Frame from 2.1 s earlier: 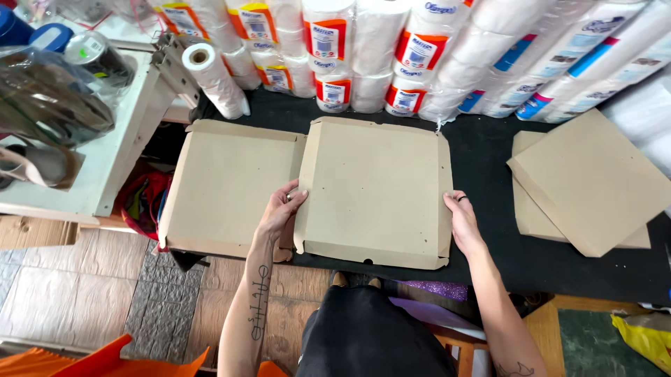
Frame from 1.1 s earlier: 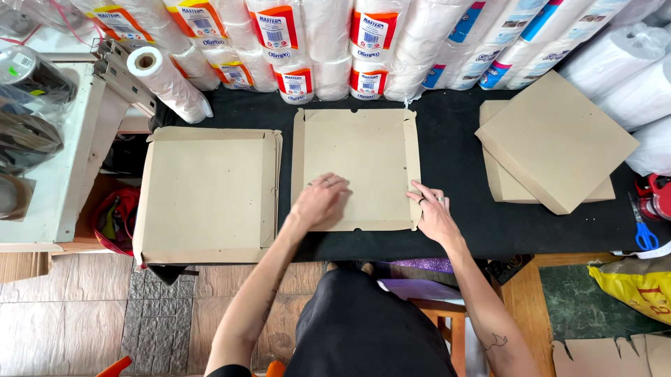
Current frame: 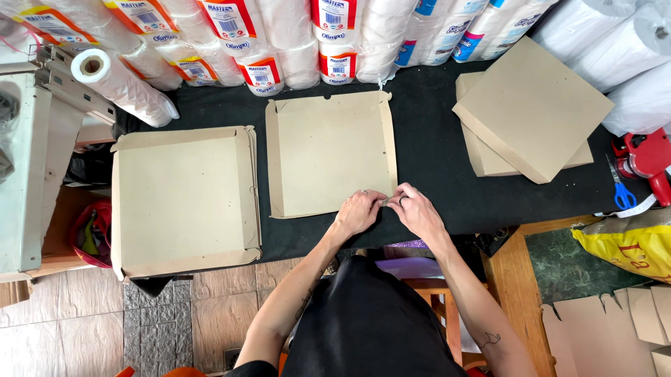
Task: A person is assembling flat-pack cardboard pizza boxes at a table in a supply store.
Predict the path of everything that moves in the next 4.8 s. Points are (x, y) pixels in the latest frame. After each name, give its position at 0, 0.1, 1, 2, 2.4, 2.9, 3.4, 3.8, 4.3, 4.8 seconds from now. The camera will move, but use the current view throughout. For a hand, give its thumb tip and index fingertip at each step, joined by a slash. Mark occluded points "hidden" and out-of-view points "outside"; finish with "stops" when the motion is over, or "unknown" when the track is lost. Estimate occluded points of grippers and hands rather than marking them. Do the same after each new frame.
left hand: (380, 202)/(384, 201) (379, 202)/(384, 200) (296, 209)/(295, 203) (366, 201)/(362, 204) (362, 218)/(361, 204) (278, 204)/(279, 198) (305, 209)/(298, 201) (352, 206)/(347, 207) (358, 205)/(356, 208) (282, 237)/(306, 205)
right hand: (391, 206)/(392, 205) (389, 207)/(390, 206) (340, 236)/(332, 223) (379, 204)/(382, 205) (385, 204)/(386, 202) (366, 211)/(352, 204) (325, 241)/(326, 228) (374, 211)/(376, 209) (369, 205)/(374, 206) (390, 196)/(391, 195)

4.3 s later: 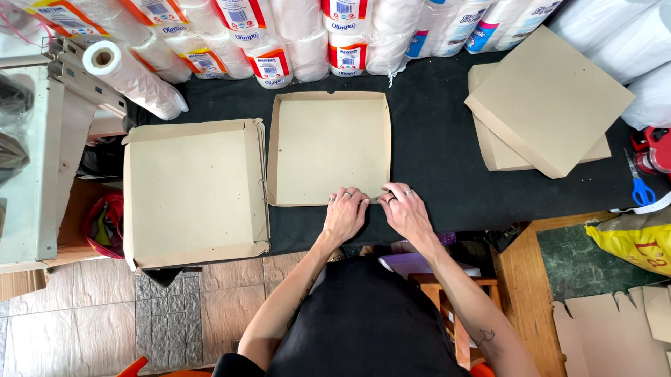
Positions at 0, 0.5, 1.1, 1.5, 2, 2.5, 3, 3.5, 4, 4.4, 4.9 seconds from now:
brown cardboard pizza box: (330, 149) (337, 150) (339, 144) (335, 147) (332, 145) (339, 150) (391, 141) (468, 144) (543, 103) (540, 106) (527, 111)
left hand: (368, 200)/(365, 203) (291, 231)/(315, 199) (315, 206)/(309, 201) (357, 211)/(350, 211) (370, 198)/(367, 203) (371, 202)/(369, 204) (317, 181)/(327, 176) (434, 101)/(409, 81) (511, 47)/(490, 42) (506, 52)/(483, 52) (433, 136)/(427, 125)
right hand: (379, 200)/(383, 202) (400, 191)/(401, 190) (327, 235)/(329, 220) (372, 217)/(375, 215) (384, 202)/(387, 202) (409, 179)/(406, 182) (467, 173)/(458, 171) (549, 187)/(573, 189) (658, 121)/(657, 139) (652, 119)/(639, 141) (573, 168)/(592, 171)

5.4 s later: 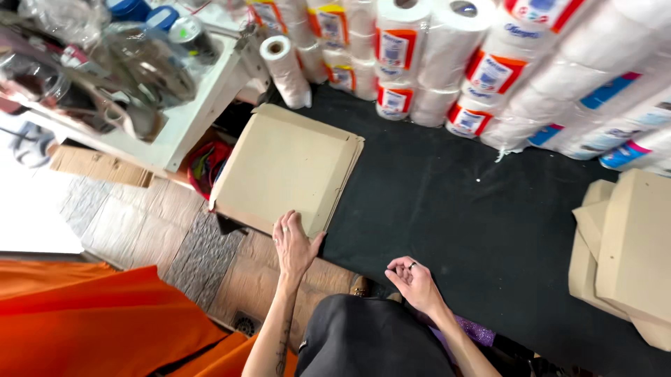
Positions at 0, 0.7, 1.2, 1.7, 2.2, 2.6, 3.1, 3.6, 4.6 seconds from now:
brown cardboard pizza box: (286, 172) (286, 172) (282, 171) (274, 161) (202, 122) (250, 129) (383, 183) (419, 195) (425, 189)
left hand: (324, 232)/(298, 216) (312, 241)/(298, 221) (308, 234)/(302, 221) (281, 215)/(288, 208) (140, 161)/(137, 154) (131, 192)/(132, 192) (299, 187)/(298, 184) (419, 279)/(424, 255) (437, 260)/(430, 257)
right hand: (388, 273)/(390, 271) (321, 209)/(330, 197) (323, 191)/(327, 188) (313, 184)/(316, 180) (308, 205)/(311, 188) (322, 198)/(327, 180) (429, 236)/(439, 223) (477, 248)/(476, 238) (441, 270)/(444, 271)

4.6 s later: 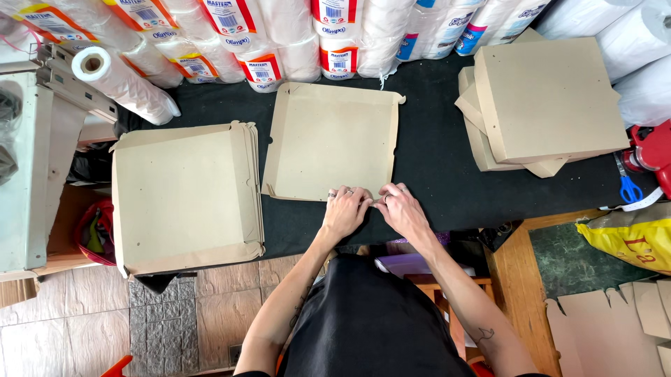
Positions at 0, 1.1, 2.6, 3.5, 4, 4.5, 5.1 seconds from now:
brown cardboard pizza box: (333, 143) (332, 150) (329, 143) (340, 150) (345, 146) (327, 154) (324, 155)
left hand: (371, 201)/(365, 202) (312, 214)/(302, 200) (371, 197)/(368, 197) (302, 204)/(299, 193) (345, 206)/(332, 205) (360, 204)/(356, 206) (364, 207)/(363, 208)
right hand: (378, 207)/(382, 207) (346, 236)/(348, 213) (381, 200)/(384, 200) (366, 215)/(356, 201) (359, 224)/(367, 216) (387, 205)/(387, 204) (375, 208)/(379, 208)

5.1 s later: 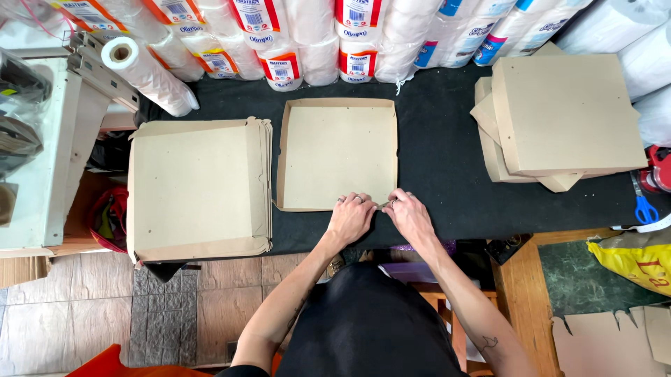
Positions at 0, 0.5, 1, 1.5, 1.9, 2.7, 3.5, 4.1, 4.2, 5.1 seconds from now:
brown cardboard pizza box: (338, 155) (344, 159) (343, 151) (335, 147) (331, 145) (379, 164) (526, 118) (604, 90) (603, 91) (578, 104)
left hand: (375, 209)/(373, 210) (290, 225)/(310, 207) (335, 218)/(319, 209) (369, 198)/(366, 203) (365, 203)/(362, 201) (325, 217)/(314, 218) (439, 140)/(423, 116) (517, 87)/(498, 84) (513, 88)/(495, 84) (269, 232)/(259, 221)
right hand: (385, 210)/(389, 211) (406, 195)/(398, 192) (341, 239)/(350, 227) (390, 205)/(393, 203) (380, 204)/(383, 204) (421, 192)/(448, 167) (538, 202)/(562, 187) (635, 145)/(649, 148) (625, 147)/(643, 148) (348, 193)/(347, 188)

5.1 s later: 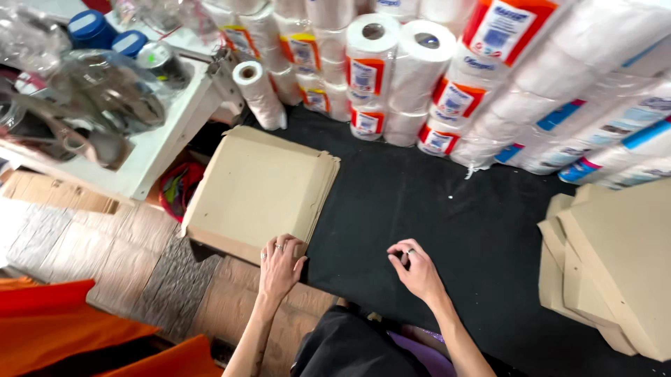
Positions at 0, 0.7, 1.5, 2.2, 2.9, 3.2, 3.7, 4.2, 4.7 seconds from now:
brown cardboard pizza box: (260, 194) (257, 197) (256, 194) (400, 199) (402, 223) (401, 225) (402, 221) (398, 218) (409, 220)
left hand: (305, 260)/(301, 246) (271, 266)/(267, 271) (251, 261)/(265, 264) (321, 202)/(318, 189) (350, 241)/(368, 243) (422, 312)/(430, 294) (433, 292)/(426, 293) (432, 293)/(426, 290) (347, 258)/(355, 255)
right hand: (391, 257)/(391, 251) (293, 217)/(311, 207) (289, 198)/(293, 187) (466, 248)/(482, 237) (457, 310)/(441, 282) (458, 310)/(449, 299) (448, 305)/(448, 300) (437, 298)/(436, 296) (442, 297)/(448, 277)

